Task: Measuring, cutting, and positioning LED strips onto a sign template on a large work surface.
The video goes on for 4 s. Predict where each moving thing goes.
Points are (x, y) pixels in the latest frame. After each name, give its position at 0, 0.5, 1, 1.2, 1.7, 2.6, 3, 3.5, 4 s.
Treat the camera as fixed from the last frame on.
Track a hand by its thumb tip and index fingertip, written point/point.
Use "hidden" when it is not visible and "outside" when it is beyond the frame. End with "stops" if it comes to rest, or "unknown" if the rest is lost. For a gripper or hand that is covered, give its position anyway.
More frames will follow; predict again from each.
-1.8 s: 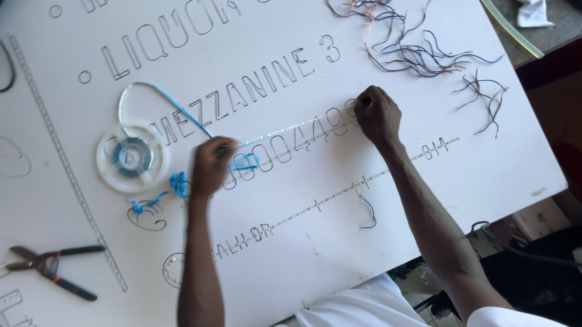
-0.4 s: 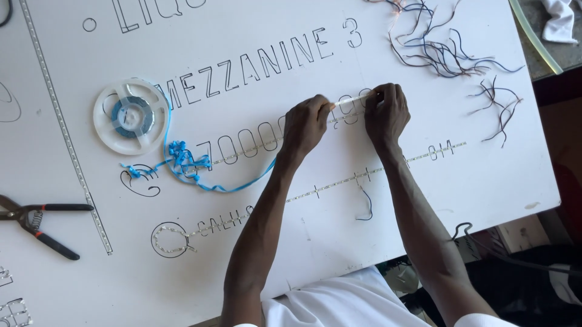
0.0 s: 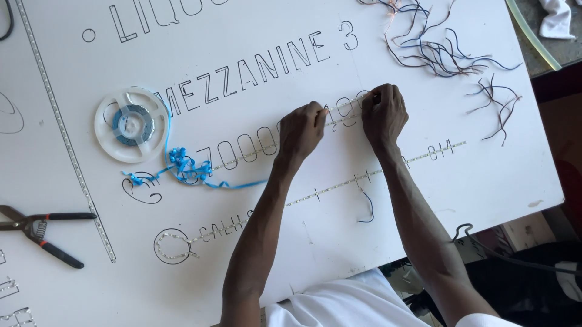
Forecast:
white LED strip: (346, 102) (341, 102) (344, 102) (336, 108) (323, 117) (276, 127) (315, 118) (280, 127) (271, 131)
curly blue backing tape: (186, 167) (186, 167) (186, 167) (186, 167) (186, 167) (173, 172) (165, 193) stops
left hand: (326, 110)/(323, 114) (315, 109)/(310, 117) (318, 109)/(311, 118) (319, 111)/(311, 120) (312, 120)/(307, 131) (119, 175)/(92, 153) (299, 136)/(298, 132) (243, 140)/(241, 146) (220, 149)/(216, 157)
right hand: (372, 94)/(376, 94) (372, 95)/(375, 94) (372, 95)/(376, 92) (354, 113)/(353, 107) (325, 132)/(335, 106) (327, 131)/(337, 106) (329, 131)/(340, 106) (330, 131)/(340, 106) (320, 132)/(338, 105)

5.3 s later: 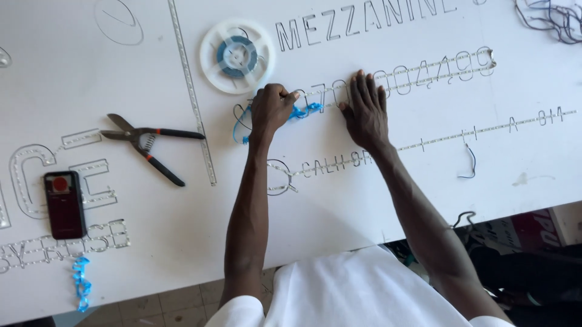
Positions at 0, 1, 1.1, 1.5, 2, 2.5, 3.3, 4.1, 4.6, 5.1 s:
white LED strip: (323, 90) (297, 93) (296, 93) (295, 95) (294, 95) (285, 104) (247, 112) (258, 112) stops
curly blue backing tape: (296, 113) (248, 118) (237, 120) (225, 123) (206, 117) (206, 117) (206, 117) (190, 119) stops
left hand: (293, 93)/(289, 103) (189, 104)/(167, 93) (266, 112)/(263, 95) (244, 108)/(245, 101) (279, 105)/(273, 97) (273, 106)/(271, 94) (213, 117)/(213, 115) (248, 121)/(246, 123) (248, 117)/(246, 119) (248, 115)/(246, 120)
right hand: (337, 103)/(351, 76) (315, 109)/(321, 84) (316, 110)/(321, 84) (318, 109)/(323, 84) (312, 110)/(309, 89) (297, 117)/(294, 97) (294, 120)/(276, 101) (287, 122)/(269, 105) (287, 123)/(269, 108) (287, 120)/(274, 102)

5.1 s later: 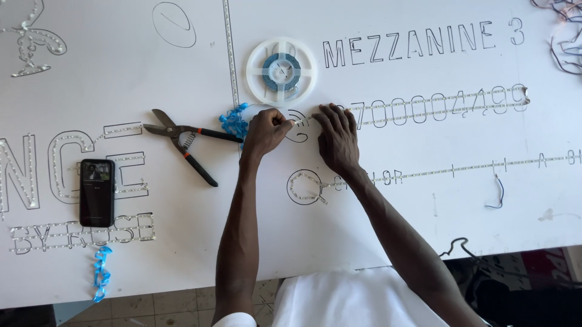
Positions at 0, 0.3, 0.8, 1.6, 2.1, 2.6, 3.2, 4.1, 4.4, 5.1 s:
white LED strip: (301, 122) (300, 122) (298, 121) (297, 127) (302, 130) (302, 135) (303, 137) (301, 138) (297, 143) (293, 140)
curly blue backing tape: (235, 122) (235, 122) (235, 122) (240, 124) (250, 137) (248, 137) (248, 137) (248, 137) (248, 137) (243, 127)
left hand: (291, 124)/(287, 128) (290, 126)/(287, 130) (290, 124)/(287, 127) (289, 137)/(292, 133) (299, 140)/(303, 140) (301, 141)/(305, 140) (308, 146)/(305, 139) (300, 153)/(301, 152) (296, 149)/(296, 148) (286, 142)/(284, 141)
right hand: (324, 132)/(314, 114) (323, 133)/(310, 118) (323, 132)/(304, 118) (319, 131)/(304, 119) (305, 120)/(304, 124) (302, 124)/(304, 122) (305, 125)/(303, 122) (312, 142)/(303, 139) (305, 143)/(300, 141) (303, 141)/(304, 137)

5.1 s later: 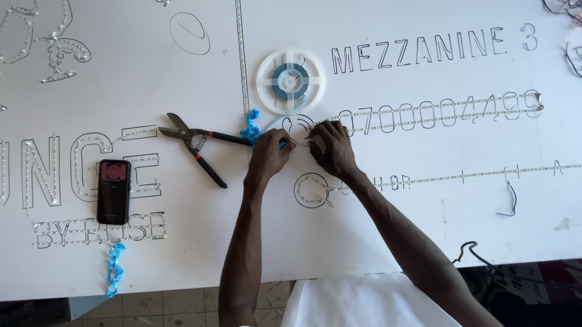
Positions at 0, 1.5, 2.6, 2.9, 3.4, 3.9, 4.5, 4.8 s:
white LED strip: (301, 143) (303, 146) (303, 141) (301, 139) (287, 139) (283, 136) (292, 141) (291, 137)
curly blue backing tape: (252, 129) (253, 130) (252, 128) (252, 128) (253, 117) (252, 125) (235, 118) (235, 118)
left hand: (293, 144)/(291, 143) (296, 158)/(299, 158) (298, 139)/(293, 144) (298, 138)/(292, 143) (272, 139)/(273, 138) (259, 121)/(261, 119) (278, 145)/(278, 144) (281, 139)/(282, 138)
right hand: (311, 143)/(312, 140) (317, 141)/(308, 142) (310, 144)/(307, 137) (314, 146)/(311, 146) (319, 151)/(299, 142) (317, 155)/(295, 142) (316, 153)/(303, 145) (315, 153)/(302, 145)

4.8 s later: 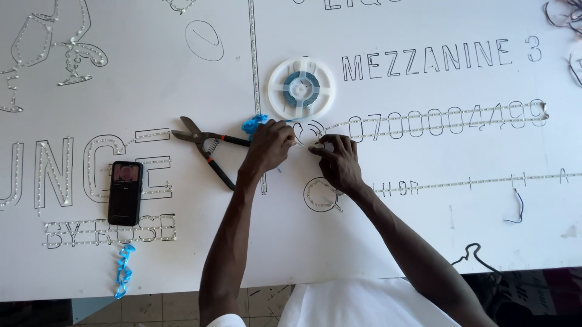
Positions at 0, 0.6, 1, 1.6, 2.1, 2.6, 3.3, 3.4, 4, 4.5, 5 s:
white plastic LED strip reel: (301, 89) (301, 89) (301, 89) (301, 89) (301, 89) (301, 89) (369, 47) (371, 58) stops
white LED strip: (302, 144) (296, 141) (292, 138) (295, 134) (297, 126) (299, 126) (297, 134) (295, 133) (301, 125) (304, 121) (306, 123)
curly blue backing tape: (255, 124) (255, 124) (255, 124) (255, 124) (255, 124) (255, 124) (294, 112) (293, 109) (342, 94) (371, 86) (371, 86)
left hand: (292, 145)/(292, 145) (289, 143)/(290, 134) (287, 133)/(286, 132) (298, 127)/(302, 127) (293, 128)/(302, 92) (295, 135)/(292, 114) (277, 109)/(281, 106) (288, 112)/(288, 105) (285, 116)/(286, 109) (297, 125)/(301, 123) (296, 141)/(302, 127)
right hand: (325, 160)/(312, 152) (320, 161)/(301, 148) (316, 160)/(296, 144) (315, 159)/(296, 142) (318, 153)/(298, 135) (316, 122)/(304, 114) (342, 90)/(333, 71) (316, 108)/(304, 100) (403, 50)/(405, 46) (318, 119)/(310, 118) (320, 125)/(314, 126)

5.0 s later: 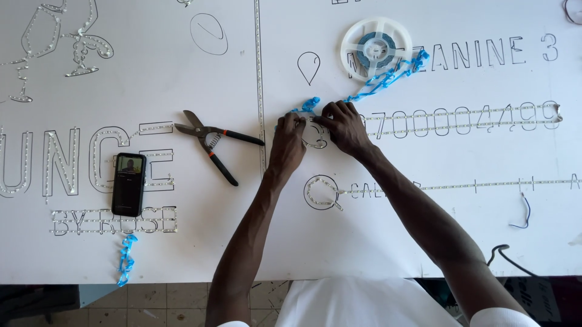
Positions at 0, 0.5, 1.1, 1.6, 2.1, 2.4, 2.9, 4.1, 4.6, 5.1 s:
white plastic LED strip reel: (376, 50) (376, 50) (376, 50) (376, 50) (369, 96) (362, 108) stops
white LED strip: (309, 119) (326, 118) (331, 119) (332, 118) (323, 125) (318, 129) (315, 126) (309, 124) (313, 128) (311, 136)
curly blue backing tape: (377, 83) (382, 84) (395, 88) (440, 121) stops
left hand: (299, 136)/(305, 123) (311, 131)/(318, 119) (312, 125)/(315, 125) (313, 121)/(316, 120) (313, 120)/(317, 119) (315, 119)/(317, 119) (313, 118)/(316, 119) (308, 124)/(310, 114) (297, 121)/(301, 116) (280, 154)/(279, 150)
right hand: (324, 120)/(318, 122) (336, 117)/(333, 108) (448, 76)/(444, 74) (350, 115)/(346, 105) (333, 134)/(325, 129) (322, 141)/(318, 131) (316, 144)/(313, 136) (317, 156)/(313, 134) (331, 147)/(324, 136) (310, 168)/(306, 154)

